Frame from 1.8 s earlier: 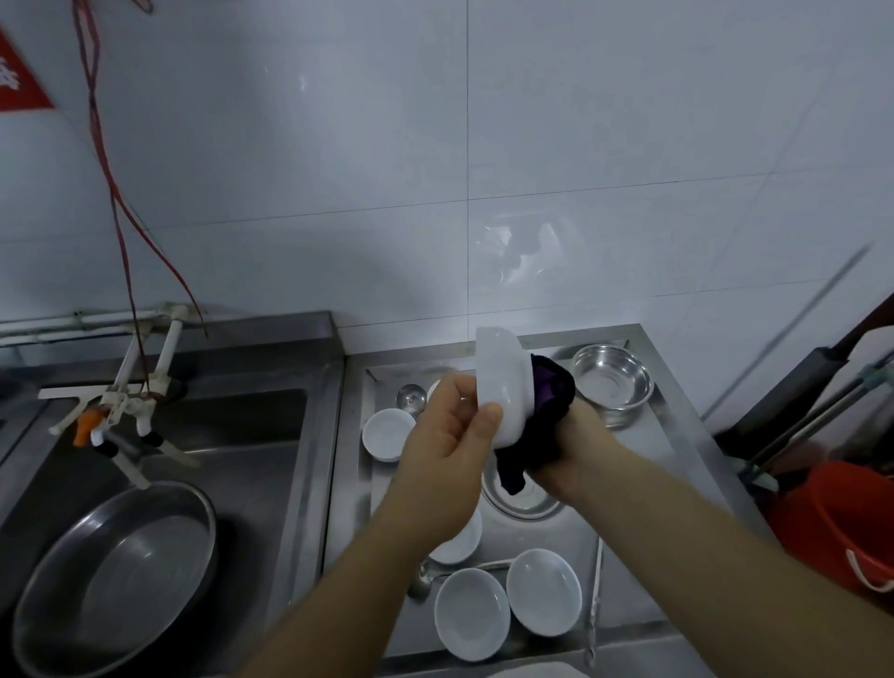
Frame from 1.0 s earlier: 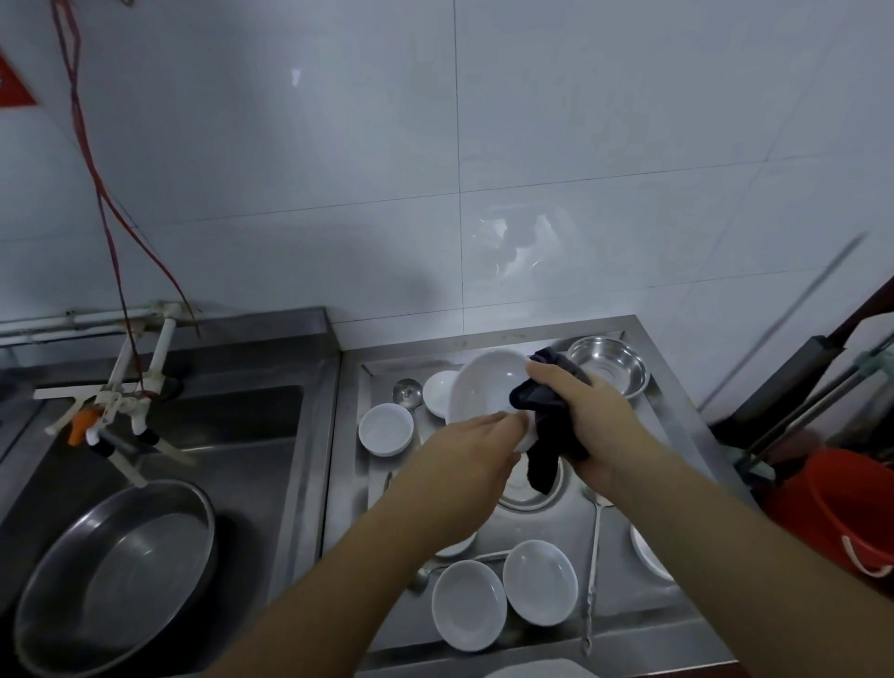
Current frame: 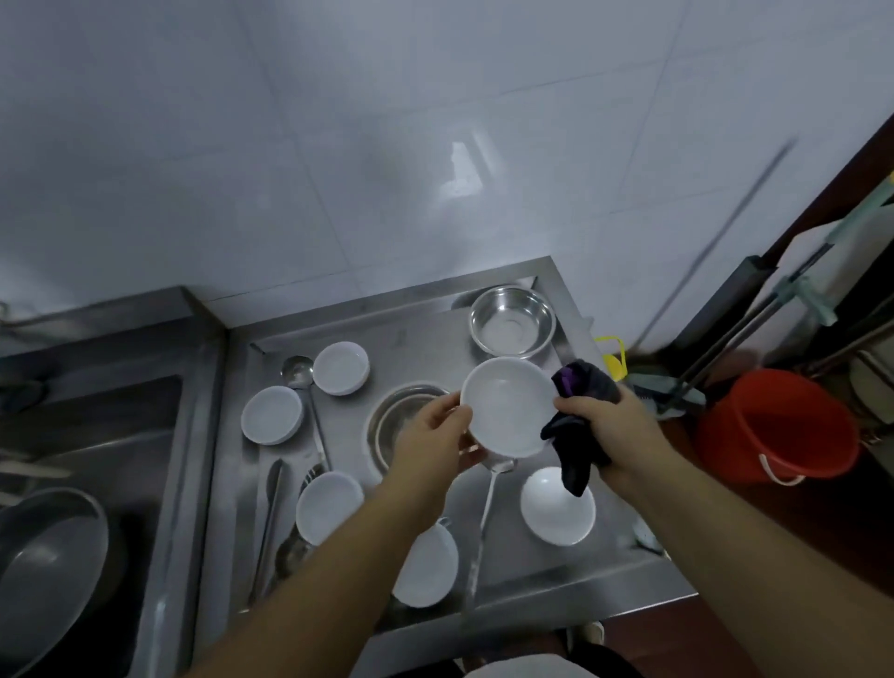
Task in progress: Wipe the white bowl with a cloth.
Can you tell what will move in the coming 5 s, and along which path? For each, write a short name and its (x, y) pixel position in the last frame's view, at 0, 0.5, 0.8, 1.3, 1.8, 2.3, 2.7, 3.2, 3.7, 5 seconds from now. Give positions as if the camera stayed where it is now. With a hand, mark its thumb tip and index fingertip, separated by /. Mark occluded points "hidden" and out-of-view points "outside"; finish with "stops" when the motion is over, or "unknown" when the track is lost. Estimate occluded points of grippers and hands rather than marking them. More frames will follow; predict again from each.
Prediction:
dark cloth with purple patch: (578, 417) (652, 431) (621, 416) (577, 399) (603, 410) (622, 469) (626, 464) (586, 416) (524, 398) (571, 441)
white ceramic bowl: (510, 407) (587, 435) (567, 424) (534, 412) stops
white ceramic bowl: (557, 506) (557, 506) (557, 506) (557, 506) (557, 506) (558, 513) (560, 480) (540, 400) (503, 410) (489, 383)
left hand: (465, 411)/(472, 396) (565, 435)/(564, 429) (543, 421)/(542, 417) (506, 409)/(515, 411) (519, 459)/(515, 451) (531, 518)/(527, 510) (547, 497)/(550, 494) (543, 409)/(551, 397) (510, 383)/(537, 362) (504, 368)/(488, 351)
right hand: (556, 404)/(564, 388) (634, 426)/(641, 411) (608, 419)/(621, 404) (571, 407)/(585, 397) (587, 411)/(608, 396) (605, 465)/(613, 443) (624, 439)/(619, 421) (575, 432)/(568, 367) (531, 404)/(500, 367) (536, 406)/(527, 406)

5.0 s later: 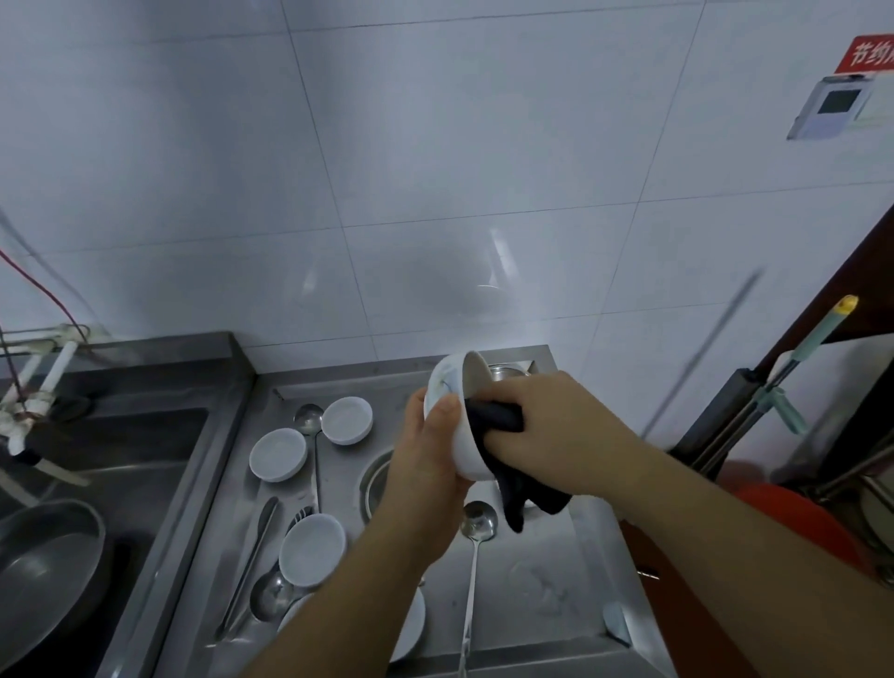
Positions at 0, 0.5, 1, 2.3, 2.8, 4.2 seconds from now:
dark cloth with purple patch: (514, 461) (525, 454) (533, 448) (495, 406) (551, 424) (539, 434)
white ceramic bowl: (461, 415) (474, 414) (493, 397) hidden (505, 415) (495, 400)
left hand: (461, 388)/(466, 395) (501, 421)/(471, 382) (433, 407)/(466, 425) (491, 442)/(510, 412) (488, 434)/(496, 430) (497, 409)/(507, 383)
right hand: (490, 432)/(484, 432) (492, 385)/(471, 385) (530, 356)/(490, 365) (484, 421)/(486, 357) (530, 362)/(496, 372) (522, 387)/(505, 387)

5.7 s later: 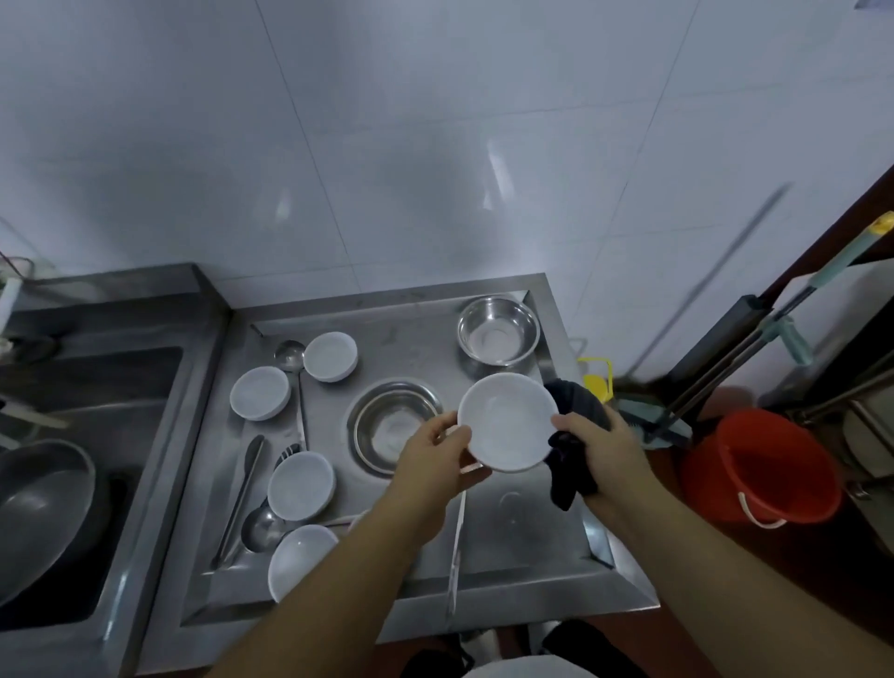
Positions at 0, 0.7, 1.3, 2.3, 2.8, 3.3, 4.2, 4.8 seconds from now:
dark cloth with purple patch: (571, 436) (589, 470) (583, 450) (412, 502) (402, 534) (410, 505) (200, 406) (152, 348)
white ceramic bowl: (507, 421) (550, 464) (538, 461) (498, 474) stops
white ceramic bowl: (381, 545) (381, 545) (381, 545) (381, 545) (384, 546) (383, 530) (220, 395) (157, 370)
left hand: (466, 430)/(469, 416) (515, 490)/(516, 474) (506, 491)/(500, 479) (338, 536)/(347, 524) (357, 513)/(356, 507) (362, 501)/(356, 513) (160, 379)/(226, 383) (93, 341)/(183, 335)
right hand: (552, 421)/(559, 407) (580, 478)/(594, 459) (571, 456)/(585, 431) (396, 508)/(408, 481) (387, 535)/(409, 510) (400, 503)/(418, 478) (198, 409)/(189, 361) (160, 377)/(129, 346)

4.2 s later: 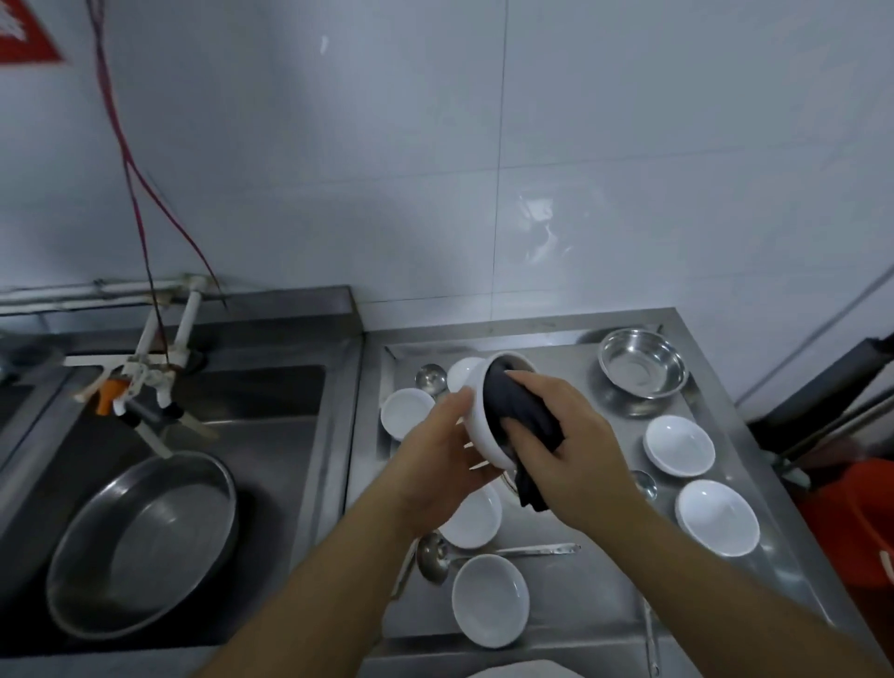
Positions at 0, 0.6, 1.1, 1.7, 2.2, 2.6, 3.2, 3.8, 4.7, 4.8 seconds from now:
dark cloth with purple patch: (520, 419) (483, 360) (528, 423) (479, 363) (524, 433) (508, 424) (536, 433) (524, 431) (502, 313) (508, 324)
white ceramic bowl: (497, 411) (467, 382) (473, 378) (446, 370) (458, 381) (461, 395) (473, 376) (422, 360) (474, 390) (475, 389)
left hand: (473, 391)/(499, 400) (458, 350)/(483, 351) (472, 350)/(488, 348) (454, 347)/(453, 336) (458, 359)/(454, 333) (476, 404)/(441, 338) (422, 360)/(450, 353) (380, 352)/(401, 336) (450, 392)/(469, 372) (447, 392)/(465, 370)
right hand: (512, 423)/(511, 375) (488, 388)/(459, 357) (484, 391)/(473, 394) (474, 350)/(445, 319) (484, 382)/(465, 387) (487, 361)/(461, 358) (521, 332)/(477, 347) (519, 374)/(518, 380) (506, 286)/(488, 286) (512, 293)/(491, 300)

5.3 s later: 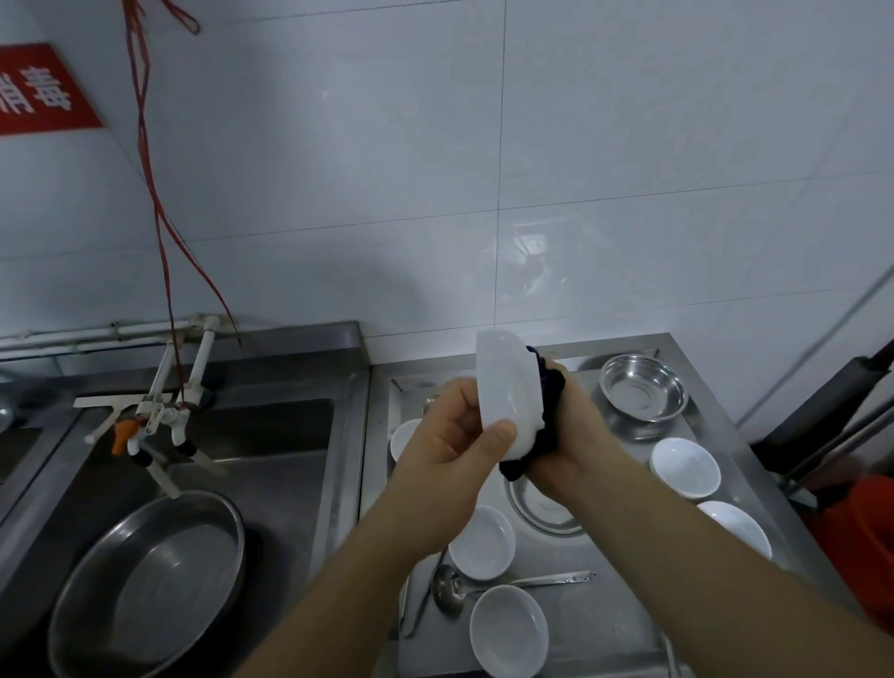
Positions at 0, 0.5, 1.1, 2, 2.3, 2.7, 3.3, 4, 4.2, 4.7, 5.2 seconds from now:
dark cloth with purple patch: (545, 412) (549, 397) (545, 422) (558, 449) (587, 476) (661, 478) (831, 484) (819, 510) (796, 507) (785, 511) (820, 505)
white ceramic bowl: (508, 394) (506, 397) (504, 394) (501, 418) (538, 431) (594, 452) (769, 469) (771, 524) (753, 526) (742, 528) (736, 530)
left hand: (509, 423)/(507, 392) (501, 398)/(506, 363) (500, 408)/(513, 386) (521, 476)/(533, 438) (509, 436)/(502, 400) (546, 455)/(562, 440) (725, 472)/(750, 454) (737, 534)/(731, 528) (715, 532)/(711, 526) (701, 539)/(715, 524) (717, 544)/(692, 532)
right hand: (521, 359)/(498, 377) (534, 348)/(510, 357) (531, 373)/(510, 384) (533, 397)/(535, 398) (573, 420)/(562, 424) (638, 451)/(646, 442) (809, 469)/(803, 452) (808, 520)/(813, 491) (785, 519)/(792, 488) (772, 528)/(783, 495) (808, 513)/(810, 481)

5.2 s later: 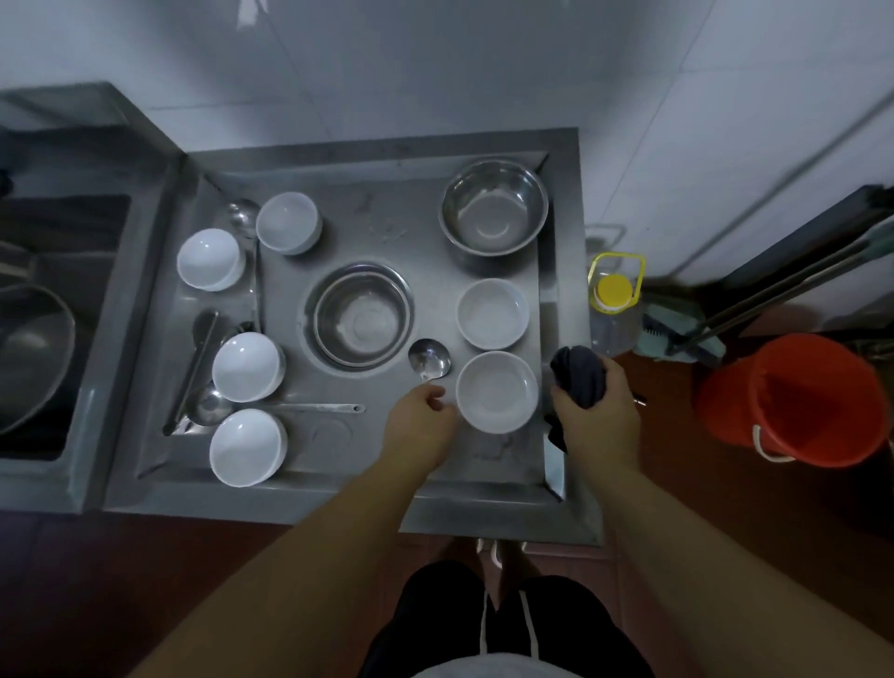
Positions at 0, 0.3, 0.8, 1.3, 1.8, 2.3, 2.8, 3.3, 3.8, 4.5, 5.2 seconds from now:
dark cloth with purple patch: (576, 383) (501, 391) (333, 424) (260, 431) (254, 419) (153, 376) outside outside outside outside outside
white ceramic bowl: (247, 447) (247, 447) (247, 447) (262, 446) (268, 443) (189, 381) (31, 301) outside outside outside outside
left hand: (447, 406)/(441, 388) (397, 427)/(395, 407) (260, 449)/(268, 423) (218, 448)/(219, 442) (225, 444)/(238, 435) (150, 389)/(174, 384) outside/(34, 293) outside outside outside outside
right hand: (555, 389)/(584, 355) (489, 407)/(495, 365) (330, 443)/(328, 414) (250, 435)/(258, 406) (242, 419)/(256, 395) (145, 384)/(161, 341) outside outside outside outside outside

